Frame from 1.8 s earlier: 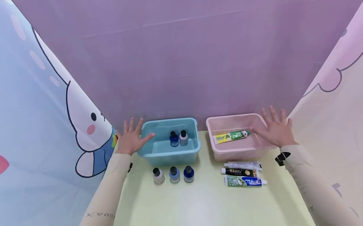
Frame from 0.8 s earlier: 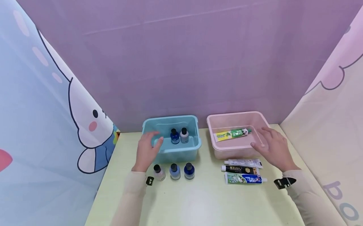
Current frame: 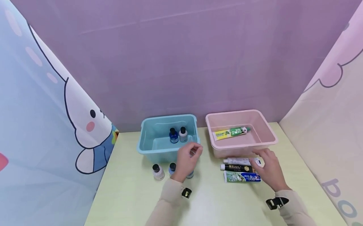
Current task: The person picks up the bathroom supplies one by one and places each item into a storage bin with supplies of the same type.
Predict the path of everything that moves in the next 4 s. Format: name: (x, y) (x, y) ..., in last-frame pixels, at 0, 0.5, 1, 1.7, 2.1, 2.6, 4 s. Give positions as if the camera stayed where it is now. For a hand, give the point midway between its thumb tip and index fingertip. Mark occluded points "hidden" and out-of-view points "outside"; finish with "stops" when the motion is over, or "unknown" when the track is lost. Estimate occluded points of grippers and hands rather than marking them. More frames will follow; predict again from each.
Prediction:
left hand: (201, 148) (213, 150) (211, 142) (212, 139) stops
right hand: (251, 156) (247, 164) (244, 174) (242, 178) (242, 177) (242, 178) (242, 182)

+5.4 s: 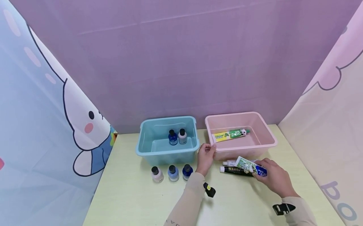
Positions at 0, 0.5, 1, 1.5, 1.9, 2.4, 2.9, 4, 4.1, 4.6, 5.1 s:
blue and green toothpaste tube: (255, 168) (258, 162) (259, 155) (258, 149) (255, 145) (252, 139) (250, 135) (242, 130) (242, 130) (238, 129) (235, 129)
right hand: (254, 170) (258, 164) (259, 157) (257, 150) (254, 146) (251, 140) (248, 135) (242, 132) (241, 132) (237, 130) (235, 131)

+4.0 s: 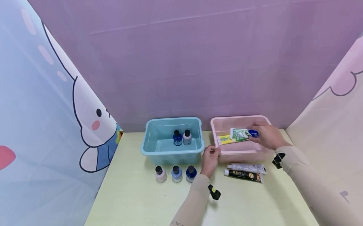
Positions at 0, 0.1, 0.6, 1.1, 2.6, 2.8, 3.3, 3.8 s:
blue and green toothpaste tube: (248, 134) (248, 134) (243, 132) (241, 132) (238, 134) stops
right hand: (248, 135) (247, 135) (243, 133) (241, 134) (239, 136) stops

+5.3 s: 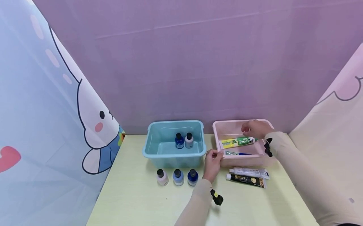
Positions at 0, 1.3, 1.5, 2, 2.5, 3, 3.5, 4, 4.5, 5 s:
right hand: (242, 135) (257, 148) (257, 153) (257, 166) (245, 177) (242, 182) (242, 180) (243, 181) stops

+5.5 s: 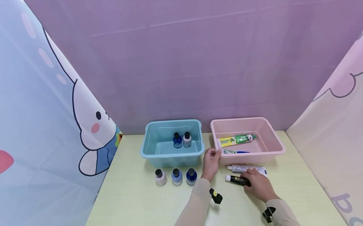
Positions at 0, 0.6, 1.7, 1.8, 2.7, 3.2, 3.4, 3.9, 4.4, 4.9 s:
black toothpaste tube with white cap: (245, 181) (248, 179) (250, 173) (251, 173) (252, 168) (254, 164) (255, 163) (257, 156) (258, 150) (257, 146)
right hand: (242, 181) (245, 179) (247, 174) (247, 173) (251, 167) (252, 164) (254, 163) (255, 157) (256, 151) (255, 146)

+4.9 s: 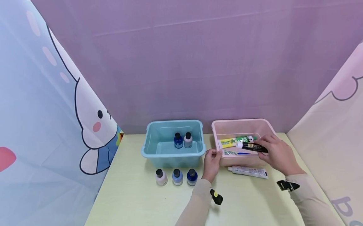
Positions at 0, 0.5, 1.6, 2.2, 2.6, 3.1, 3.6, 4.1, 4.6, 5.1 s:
black toothpaste tube with white cap: (259, 148) (256, 143) (252, 138) (248, 135) (245, 134) (242, 134) (241, 134) stops
right hand: (256, 148) (254, 143) (251, 139) (247, 136) (245, 135) (244, 136) (243, 137) stops

